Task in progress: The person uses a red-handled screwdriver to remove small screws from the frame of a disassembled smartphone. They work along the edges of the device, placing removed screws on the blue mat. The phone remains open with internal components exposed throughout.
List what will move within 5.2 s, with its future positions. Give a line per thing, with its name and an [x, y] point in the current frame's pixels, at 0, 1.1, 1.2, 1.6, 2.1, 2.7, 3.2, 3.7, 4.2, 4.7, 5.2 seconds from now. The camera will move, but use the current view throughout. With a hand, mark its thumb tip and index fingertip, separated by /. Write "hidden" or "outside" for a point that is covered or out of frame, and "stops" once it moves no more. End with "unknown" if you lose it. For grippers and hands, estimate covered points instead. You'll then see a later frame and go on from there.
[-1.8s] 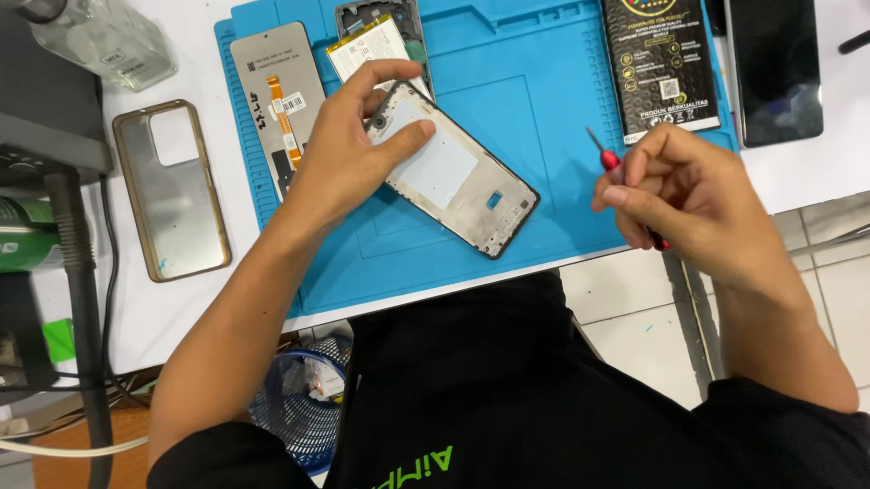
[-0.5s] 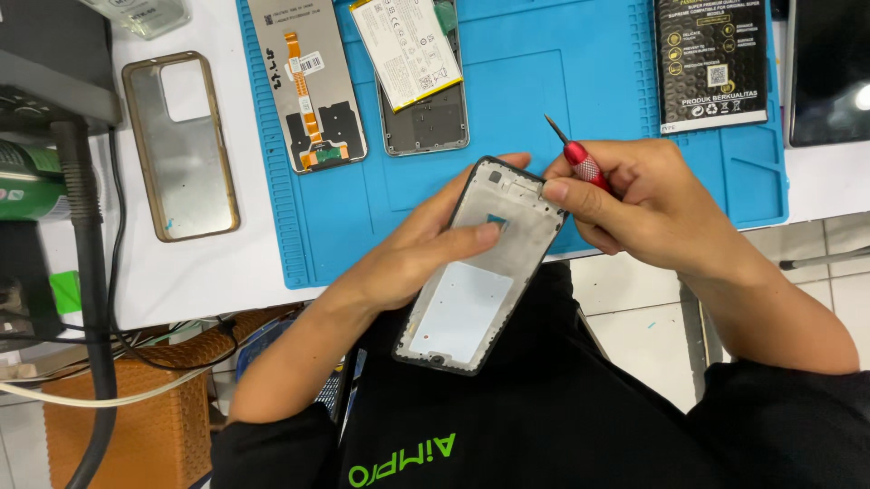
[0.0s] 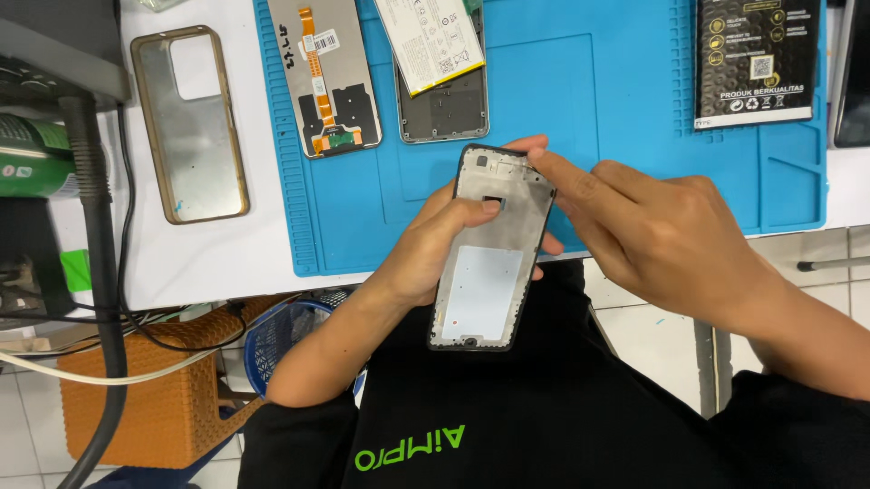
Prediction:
red-handled screwdriver: hidden hidden hidden hidden hidden hidden hidden hidden hidden [628, 142] [615, 172]
left hand: [503, 212]/[542, 148] [501, 209]/[537, 152] [501, 209]/[546, 179] [503, 216]/[546, 163] [502, 212]/[548, 189] [503, 212]/[549, 181] [503, 216]/[548, 188] [500, 219]/[547, 213] [499, 218]/[546, 212] [490, 218]/[536, 166] [492, 211]/[543, 158]
right hand: [570, 208]/[544, 166] [583, 201]/[553, 152] [585, 202]/[549, 151] [595, 199]/[564, 161] [600, 203]/[553, 155] [608, 204]/[554, 153] [610, 203]/[558, 158] [569, 196]/[554, 172] [566, 198]/[550, 169] [601, 164]/[605, 150] [582, 192]/[568, 148]

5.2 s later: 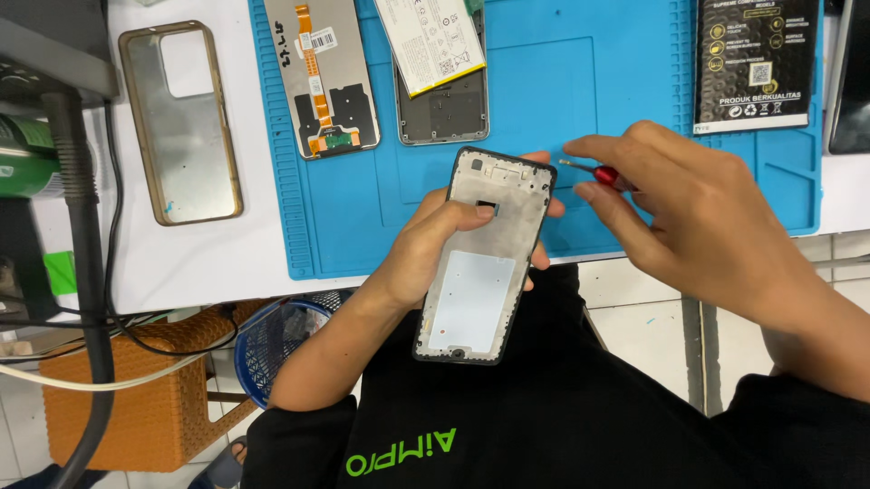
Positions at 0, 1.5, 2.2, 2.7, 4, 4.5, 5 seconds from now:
left hand: [497, 218]/[545, 165] [491, 215]/[547, 206] [489, 219]/[545, 214] [493, 220]/[542, 169] [499, 226]/[553, 216] stops
right hand: [586, 200]/[571, 156] [596, 208]/[542, 160] [563, 195]/[537, 174] [558, 188]/[585, 193] [570, 180]/[559, 174] [547, 193]/[549, 181] [564, 189]/[553, 177]

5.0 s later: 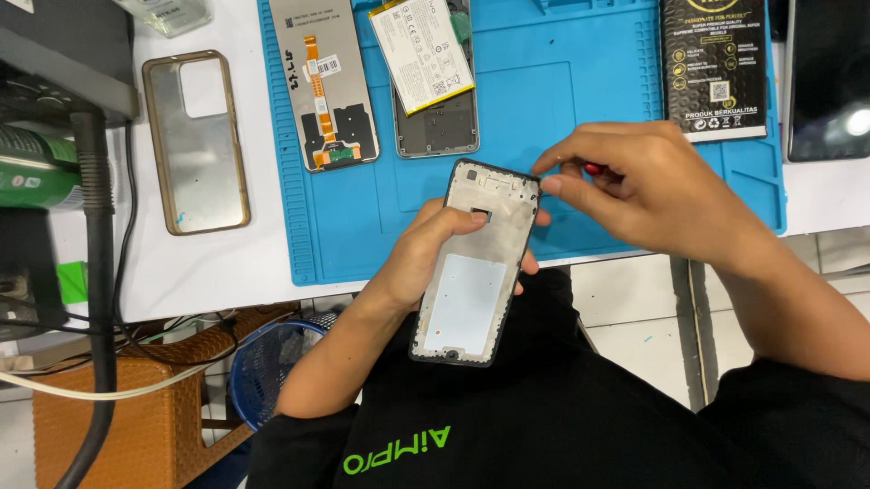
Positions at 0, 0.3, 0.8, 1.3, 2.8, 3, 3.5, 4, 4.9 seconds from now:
red-handled screwdriver: [597, 170] [579, 167] [578, 167] hidden hidden hidden hidden hidden hidden
left hand: [488, 225]/[538, 220] [495, 232]/[541, 222] [495, 228]/[541, 218] [478, 209]/[521, 163] [480, 215]/[516, 203] [480, 218]/[515, 192] [478, 219]/[508, 213] [474, 220]/[516, 200] [475, 215]/[504, 197]
right hand: [548, 190]/[538, 182] [522, 192]/[552, 213] [527, 183]/[535, 196] [568, 182]/[536, 138] [534, 220]/[528, 169] [524, 224]/[525, 169] [541, 215]/[530, 176] [518, 230]/[518, 165] [521, 235]/[516, 157]

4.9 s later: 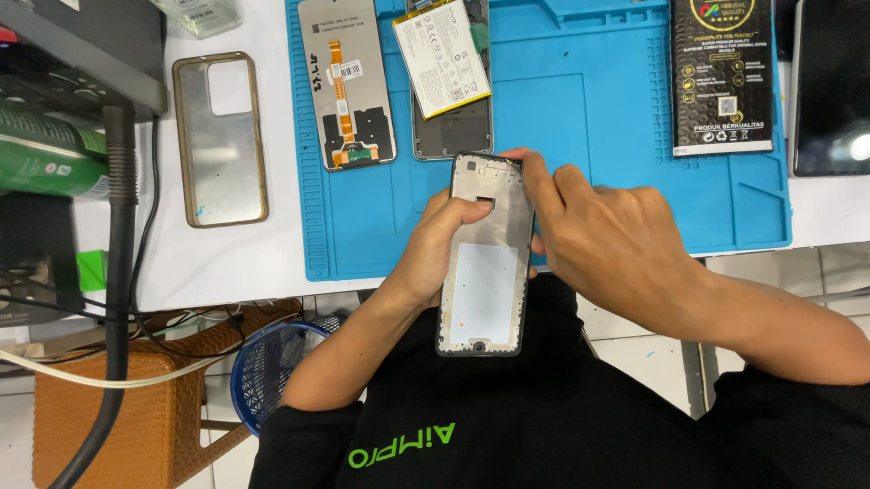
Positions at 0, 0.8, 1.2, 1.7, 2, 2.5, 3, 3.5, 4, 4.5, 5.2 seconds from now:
red-handled screwdriver: hidden hidden hidden hidden [523, 176] [519, 181] [518, 182] [512, 183] [518, 180] [541, 151] [497, 212]
left hand: [491, 213]/[519, 198] [489, 216]/[511, 205] [492, 219]/[524, 208] [488, 216]/[513, 195] [492, 218]/[511, 210] [494, 220]/[518, 201] [491, 219]/[513, 210] [493, 223]/[515, 221] [493, 226]/[522, 219] [506, 238]/[546, 215] [509, 244]/[536, 240]
right hand: [533, 237]/[532, 160] [560, 199]/[536, 168] [532, 233]/[536, 170] [537, 231]/[535, 167] [512, 190]/[545, 194] [496, 198]/[538, 184] [500, 195]/[536, 177] [492, 193]/[542, 206] [501, 197]/[543, 199] [485, 192]/[496, 189] [525, 171]/[527, 196]

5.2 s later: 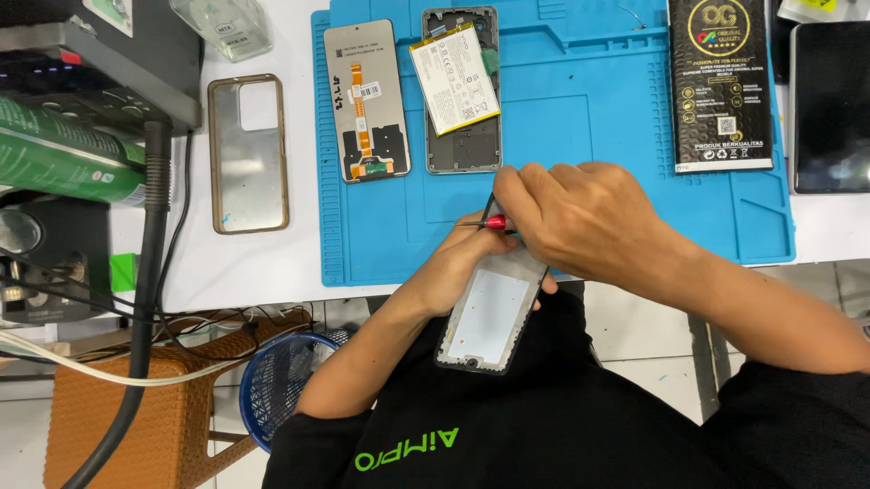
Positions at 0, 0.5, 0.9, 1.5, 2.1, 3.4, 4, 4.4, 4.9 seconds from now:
red-handled screwdriver: [504, 223] [570, 195] [599, 176] [566, 186] [564, 185] hidden hidden hidden hidden
left hand: [516, 253]/[541, 250] [517, 249]/[554, 233] [518, 249]/[557, 205] [518, 246]/[552, 233] [517, 248]/[550, 223] [514, 244]/[550, 241] [513, 242]/[539, 244] stops
right hand: [531, 184]/[533, 208] [549, 188]/[581, 198] [564, 186]/[596, 186] [528, 203]/[561, 211] [516, 214]/[533, 208] [580, 243]/[538, 195] [570, 244]/[553, 204] [545, 255]/[553, 210] [585, 235]/[548, 201]

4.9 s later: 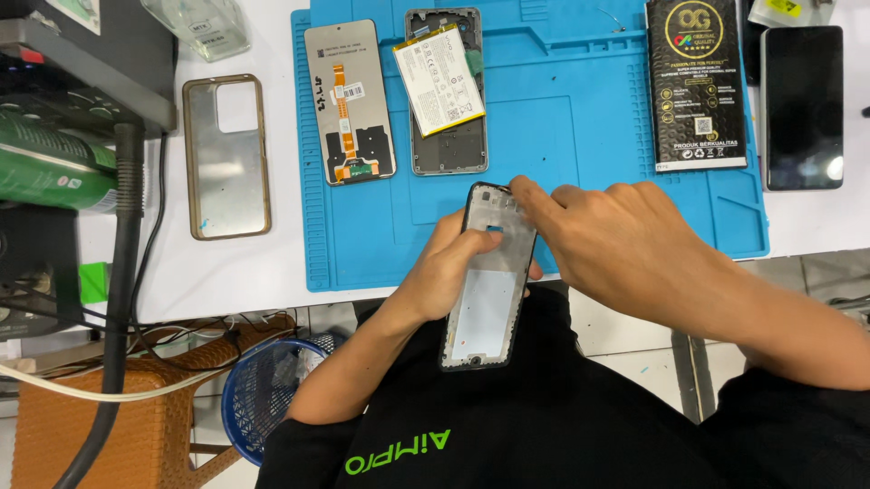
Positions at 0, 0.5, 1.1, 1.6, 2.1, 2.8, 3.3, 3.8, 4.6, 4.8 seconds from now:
left hand: [502, 243]/[523, 243] [500, 245]/[518, 248] [497, 241]/[538, 201] [504, 251]/[537, 243] [497, 248]/[528, 243] [500, 252]/[526, 251] [501, 253]/[527, 252] [497, 251]/[529, 247] [498, 251]/[526, 248] [498, 251]/[524, 252]
right hand: [571, 233]/[534, 200] [510, 223]/[536, 211] [548, 178]/[617, 203] [489, 197]/[519, 206] [531, 237]/[510, 191] [545, 229]/[522, 201] [548, 236]/[519, 200] [548, 231]/[513, 198] [548, 226]/[510, 191] [531, 250]/[510, 193]

